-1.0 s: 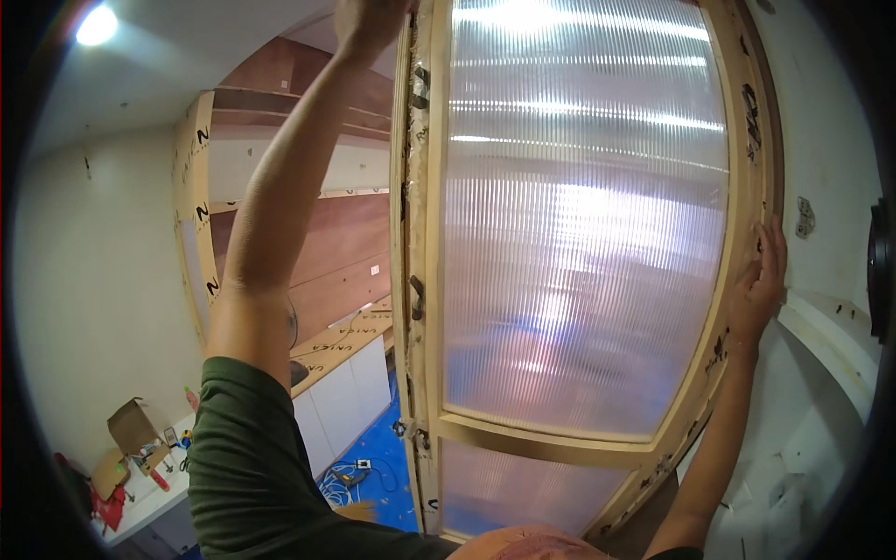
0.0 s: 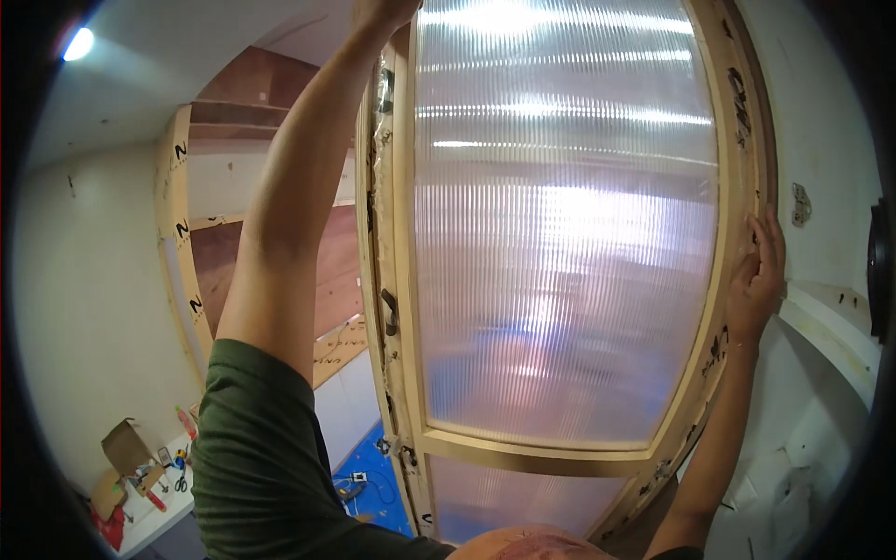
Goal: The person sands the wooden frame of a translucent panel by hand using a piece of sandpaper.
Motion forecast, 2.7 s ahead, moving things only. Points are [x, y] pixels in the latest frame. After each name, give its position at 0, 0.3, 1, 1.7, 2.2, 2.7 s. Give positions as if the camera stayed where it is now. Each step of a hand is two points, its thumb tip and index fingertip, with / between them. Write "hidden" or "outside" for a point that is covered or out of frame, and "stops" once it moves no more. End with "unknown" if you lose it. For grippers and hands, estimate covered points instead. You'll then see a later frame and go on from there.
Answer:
long reddish-brown sandpaper strip: hidden hidden [313, 65] [321, 62] [336, 55] [332, 59]
small folded sandpaper piece: hidden hidden [510, 61] [504, 1] outside hidden
left hand: outside outside [311, 68]/[321, 63] [316, 66]/[327, 61] [330, 61]/[335, 55] [339, 59]/[342, 55]
right hand: [761, 254]/[755, 215] [754, 253]/[747, 213] [426, 78]/[438, 59] [424, 5]/[439, 11] outside outside

